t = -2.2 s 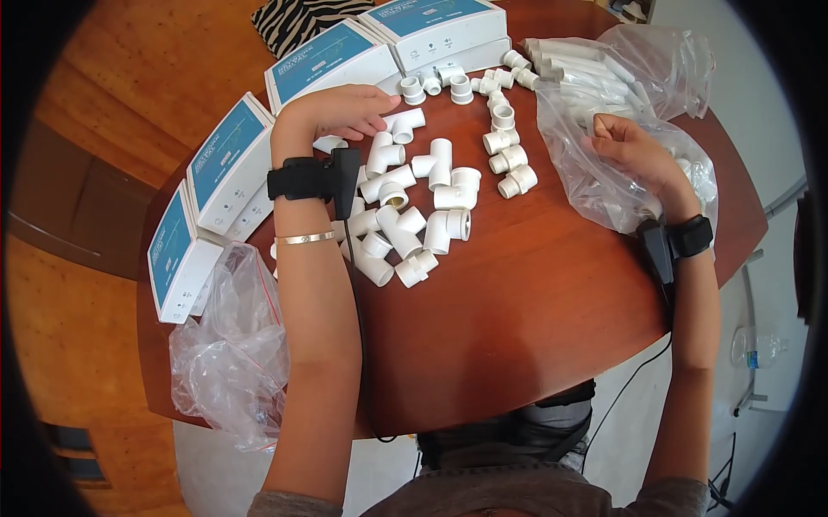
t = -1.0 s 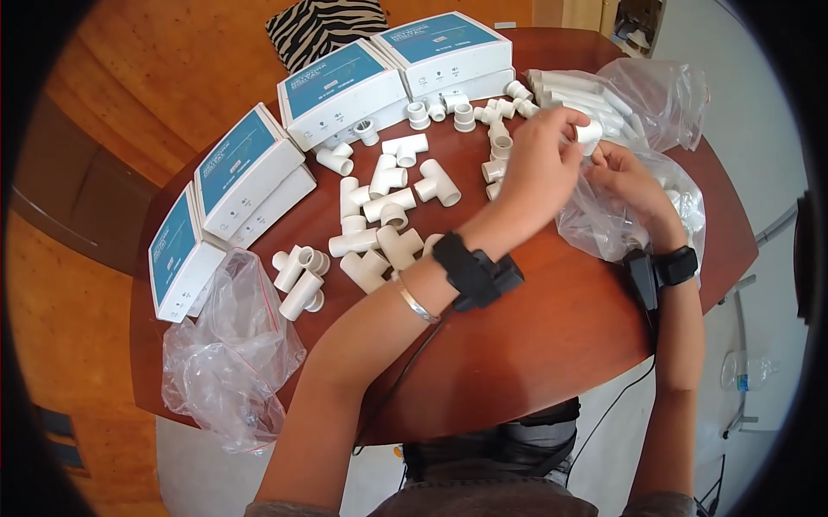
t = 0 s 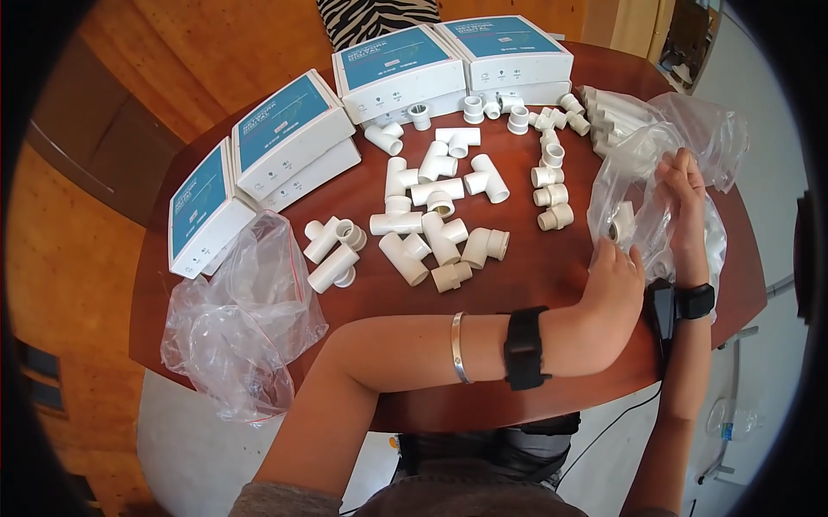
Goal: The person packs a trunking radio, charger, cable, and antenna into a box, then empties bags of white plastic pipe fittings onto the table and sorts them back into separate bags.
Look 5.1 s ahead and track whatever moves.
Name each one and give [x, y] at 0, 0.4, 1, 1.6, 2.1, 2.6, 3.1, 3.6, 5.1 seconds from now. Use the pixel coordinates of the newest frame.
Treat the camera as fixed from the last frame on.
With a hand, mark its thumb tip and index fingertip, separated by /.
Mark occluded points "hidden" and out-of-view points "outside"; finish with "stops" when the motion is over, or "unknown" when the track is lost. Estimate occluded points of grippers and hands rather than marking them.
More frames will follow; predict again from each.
clear plastic bag of elbow fittings: [649, 213] [646, 215] [654, 216] [668, 194] [691, 199] [697, 210] [696, 213] [733, 185] [718, 201]
white threaded elbow fitting: [484, 246] [484, 246] [484, 246] [484, 246] [555, 249] [631, 186] [619, 215] hidden hidden
clear zip bag with red seal: [226, 346] [226, 346] [226, 346] [226, 346] [226, 346] [226, 346] [226, 346] [226, 346] [170, 407]
left hand: [617, 314]/[626, 248] [604, 303]/[631, 253] [612, 286]/[625, 248] [545, 197]/[531, 172] [564, 248]/[580, 241] [613, 167]/[626, 154] [640, 155]/[635, 139] [559, 5]/[571, 4] [195, 427]/[165, 412]
right hand: [663, 163]/[682, 185] [658, 166]/[679, 186] [678, 174]/[692, 194] [670, 172]/[709, 131] [683, 169]/[706, 134] [676, 182]/[676, 154] [705, 180]/[695, 156] unknown

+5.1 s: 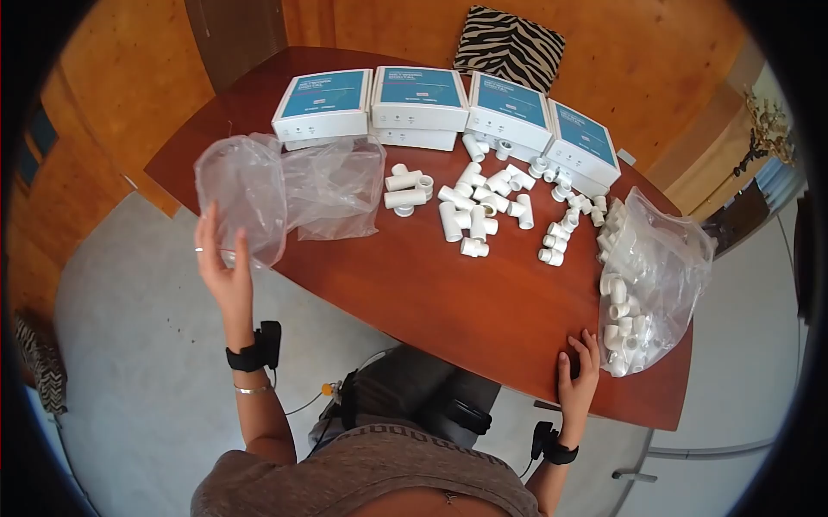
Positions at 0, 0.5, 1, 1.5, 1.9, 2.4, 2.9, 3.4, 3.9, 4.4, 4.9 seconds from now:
clear zip bag with red seal: [242, 200] [362, 137] [604, 146] [622, 152] [572, 146] [545, 131] [557, 132] [545, 124] [592, 170] [604, 190] [563, 177]
white tee fitting: [455, 198] [455, 198] [455, 198] [473, 177] [482, 150] [549, 155] [522, 143] [503, 108] hidden hidden hidden
white tee fitting: [471, 178] [471, 178] [471, 178] [471, 178] [471, 178] [471, 178] [471, 178] [471, 178] [471, 178] [495, 191] [496, 53]
left hand: [239, 232]/[223, 204] [325, 158]/[328, 91] [529, 94]/[550, 37] [481, 180]/[482, 167] [486, 161]/[490, 148] [553, 159]/[556, 144] [545, 169]/[545, 117] [517, 121]/[533, 91] [542, 98]/[545, 61] [506, 197]/[511, 191] [530, 73]/[526, 43]
right hand: [566, 355]/[573, 340] [583, 342]/[604, 303] [668, 219]/[683, 202] [652, 197]/[682, 170] [599, 174]/[624, 156] [571, 170]/[600, 134] [598, 167]/[634, 128] [607, 148]/[654, 109] [663, 180]/[710, 163] [667, 183]/[707, 164] [631, 180]/[667, 143]

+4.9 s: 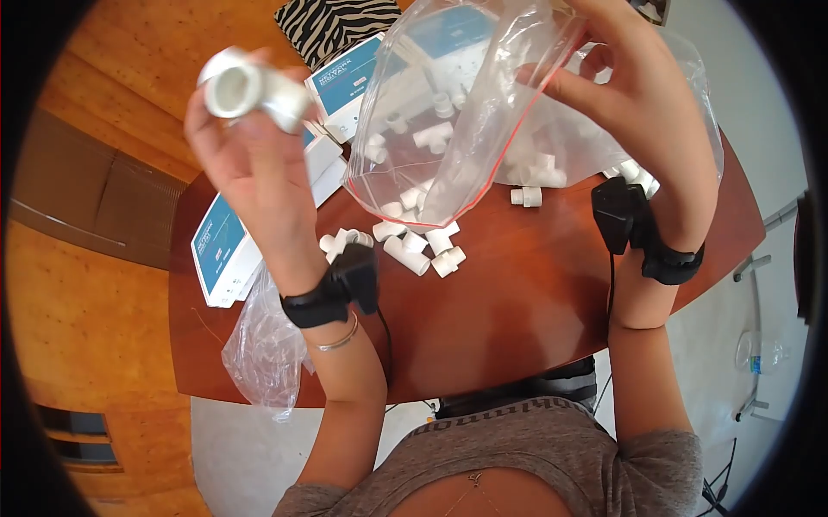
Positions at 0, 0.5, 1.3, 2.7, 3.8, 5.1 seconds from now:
clear zip bag with red seal: [459, 116] [542, 110] [547, 90] [607, 99] [556, 115] [571, 153]
white tee fitting: [374, 149] hidden hidden [389, 159] hidden hidden
left hand: [249, 116]/[221, 79] [455, 101]/[473, 61] [432, 129]/[437, 127] [396, 161]/[387, 144] [339, 135]/[356, 108] [355, 268]/[345, 272]
right hand: [535, 69]/outside [552, 46]/outside [569, 22]/outside outside [594, 31]/outside [556, 90]/[576, 7]

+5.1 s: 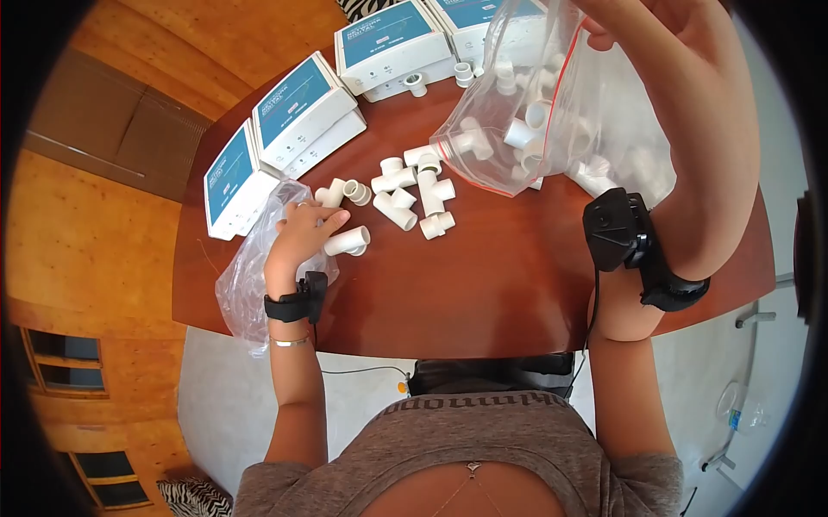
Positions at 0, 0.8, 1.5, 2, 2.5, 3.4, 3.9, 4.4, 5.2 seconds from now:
clear zip bag with red seal: [530, 110] [543, 74] [564, 66] [601, 80] [617, 72] [646, 145] [625, 152] [554, 185] [642, 130]
white tee fitting: [330, 195] [504, 106] hidden hidden hidden hidden hidden hidden hidden
white tee fitting: [472, 140] [472, 140] [472, 140] [472, 140] [479, 117] hidden hidden hidden hidden
left hand: [347, 217]/[339, 220] [498, 188]/[508, 144] [397, 164]/[398, 152] [441, 163]/[440, 130] [482, 139]/[491, 117] [642, 234]/[650, 196] [640, 233]/[610, 227] [640, 225]/[638, 149] [441, 181]/[439, 167]
right hand: [504, 37]/outside outside unknown

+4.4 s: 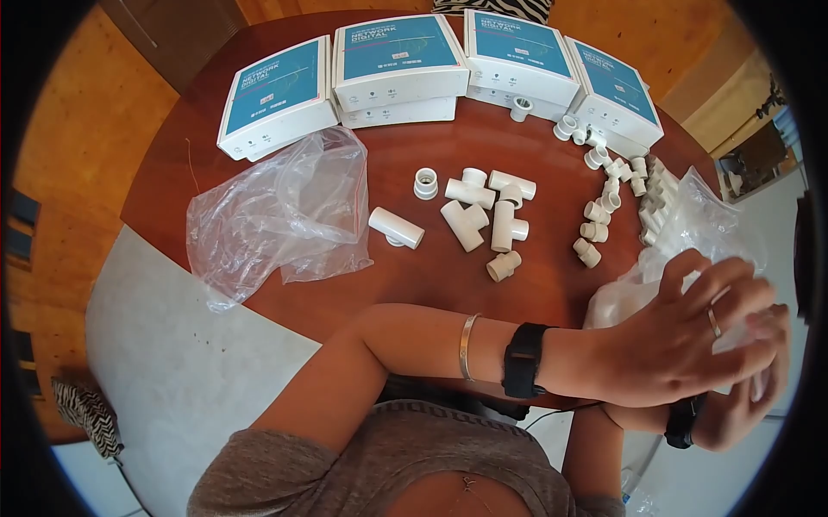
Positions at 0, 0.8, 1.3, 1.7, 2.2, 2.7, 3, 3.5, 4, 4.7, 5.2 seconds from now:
clear zip bag with red seal: [660, 304] [713, 293] [694, 273] [674, 268] [655, 248] [735, 317] [748, 305] [712, 308] [717, 299] [773, 364] [714, 300]
white tee fitting: [507, 226] [514, 235] [595, 161] [638, 181] hidden hidden hidden hidden hidden hidden hidden
left hand: [722, 371]/[752, 353] [531, 225]/[538, 213] [618, 176]/[630, 148] [653, 173]/[675, 125] [564, 246]/[543, 98] [463, 96]/[457, 45] [462, 98]/[467, 51] [378, 72]/[399, 36] [319, 52]/[333, 31] [376, 44]/[381, 29] [359, 49]/[362, 34]
right hand: [730, 356]/[734, 320] [781, 328]/[781, 310] [771, 329]/[774, 305] [752, 325]/[758, 298] [750, 326]/[756, 299] unknown

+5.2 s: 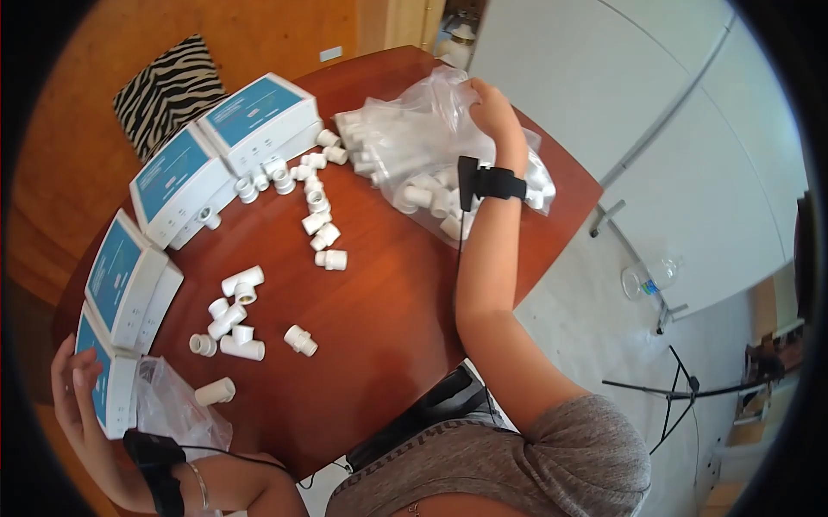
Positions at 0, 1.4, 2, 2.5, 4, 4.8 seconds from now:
clear empty plastic bag: [175, 407] [175, 407] [175, 443] [170, 447] [145, 214] [97, 324]
left hand: [75, 363]/[74, 339] [123, 510]/[112, 496] [200, 488]/[186, 477] [195, 473]/[173, 465] [103, 258]/[82, 259] [69, 369]/[69, 371]
right hand: [482, 103]/[467, 81] [355, 494]/[342, 486] [367, 490]/[344, 481] [370, 481]/[340, 473] [188, 257]/[181, 256] [232, 332]/[220, 312]

